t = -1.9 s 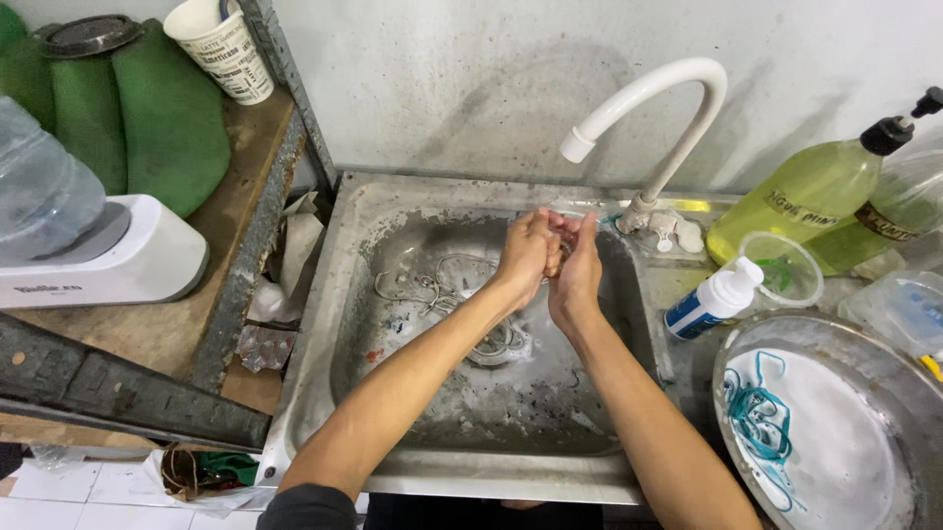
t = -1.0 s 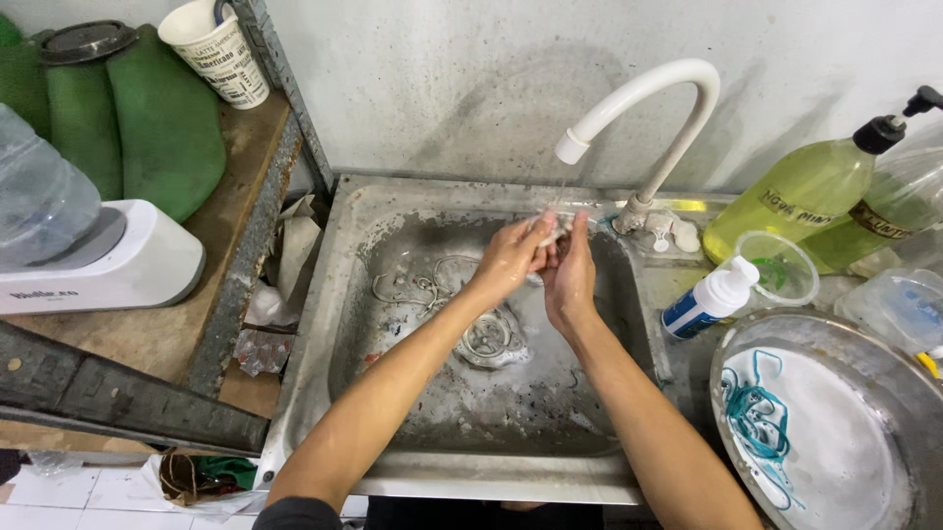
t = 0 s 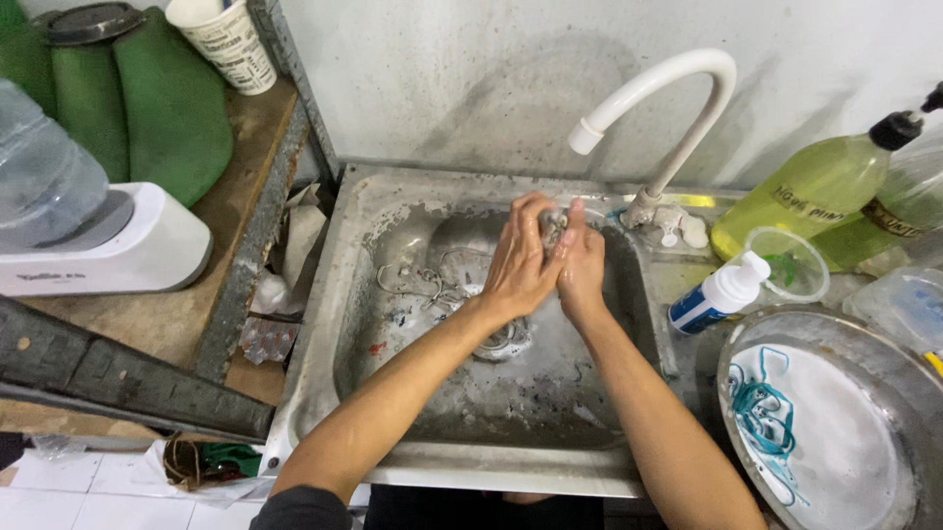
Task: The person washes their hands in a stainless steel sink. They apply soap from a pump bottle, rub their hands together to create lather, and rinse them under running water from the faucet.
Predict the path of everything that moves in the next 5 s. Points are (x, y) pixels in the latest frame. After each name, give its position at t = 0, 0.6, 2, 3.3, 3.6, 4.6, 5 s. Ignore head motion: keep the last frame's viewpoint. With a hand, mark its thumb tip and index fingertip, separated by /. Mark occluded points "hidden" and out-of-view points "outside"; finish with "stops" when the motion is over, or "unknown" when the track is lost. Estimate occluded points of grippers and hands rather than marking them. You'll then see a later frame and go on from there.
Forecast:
off-white shoelace: (554, 230) hidden hidden (541, 256) (546, 250) (560, 230) hidden
off-white shoelace: (430, 284) (430, 284) (463, 283) (534, 272) hidden hidden hidden
left hand: (568, 243)/(552, 219) (559, 241)/(539, 240) (469, 314)/(475, 279) (518, 245)/(533, 256) (531, 224)/(545, 224) (543, 204)/(585, 222) (520, 203)/(561, 213)
right hand: (571, 214)/(550, 250) (556, 218)/(538, 253) (572, 210)/(559, 238) (559, 210)/(549, 226) (534, 225)/(553, 211) (544, 213)/(559, 209) (566, 205)/(542, 240)

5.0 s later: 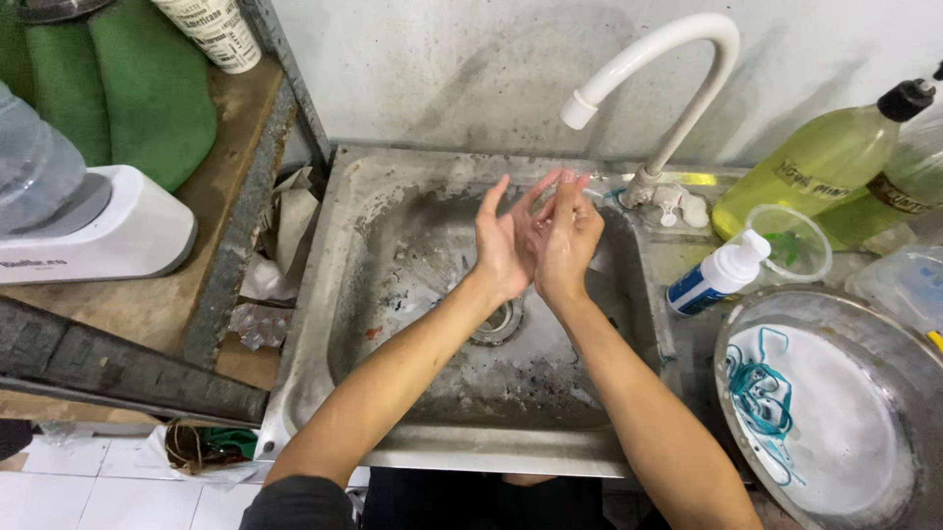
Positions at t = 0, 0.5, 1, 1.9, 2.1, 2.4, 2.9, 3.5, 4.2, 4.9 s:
off-white shoelace: hidden hidden hidden (548, 186) (541, 182) (553, 189) (559, 189) (567, 189) (544, 214) hidden
left hand: (521, 183)/(564, 194) (516, 167)/(561, 174) (559, 182)/(564, 172) (565, 158)/(572, 155) (551, 153)/(560, 153) (553, 155)/(566, 160) (543, 169)/(562, 179) (554, 138)/(581, 159) (579, 144)/(610, 149) (609, 163)/(627, 200)
right hand: (568, 185)/(543, 222) (570, 182)/(547, 212) (565, 186)/(559, 155) (568, 163)/(569, 149) (562, 159)/(546, 169) (578, 168)/(564, 186) (563, 177)/(541, 191) (604, 160)/(558, 183) (539, 207)/(531, 230) (512, 257)/(510, 260)

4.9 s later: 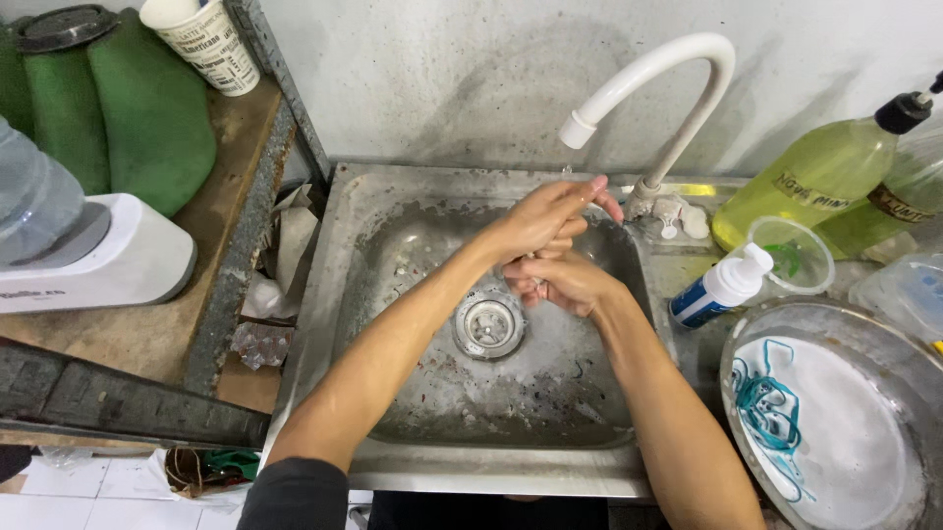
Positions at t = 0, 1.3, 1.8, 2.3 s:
off-white shoelace: hidden (537, 213) (565, 224) hidden
left hand: (601, 180)/(621, 215) (537, 174)/(541, 175) (542, 200)/(563, 230) (545, 208)/(539, 223)
right hand: (508, 273)/(506, 277) (554, 202)/(551, 226) (596, 191)/(585, 216) (559, 195)/(525, 194)

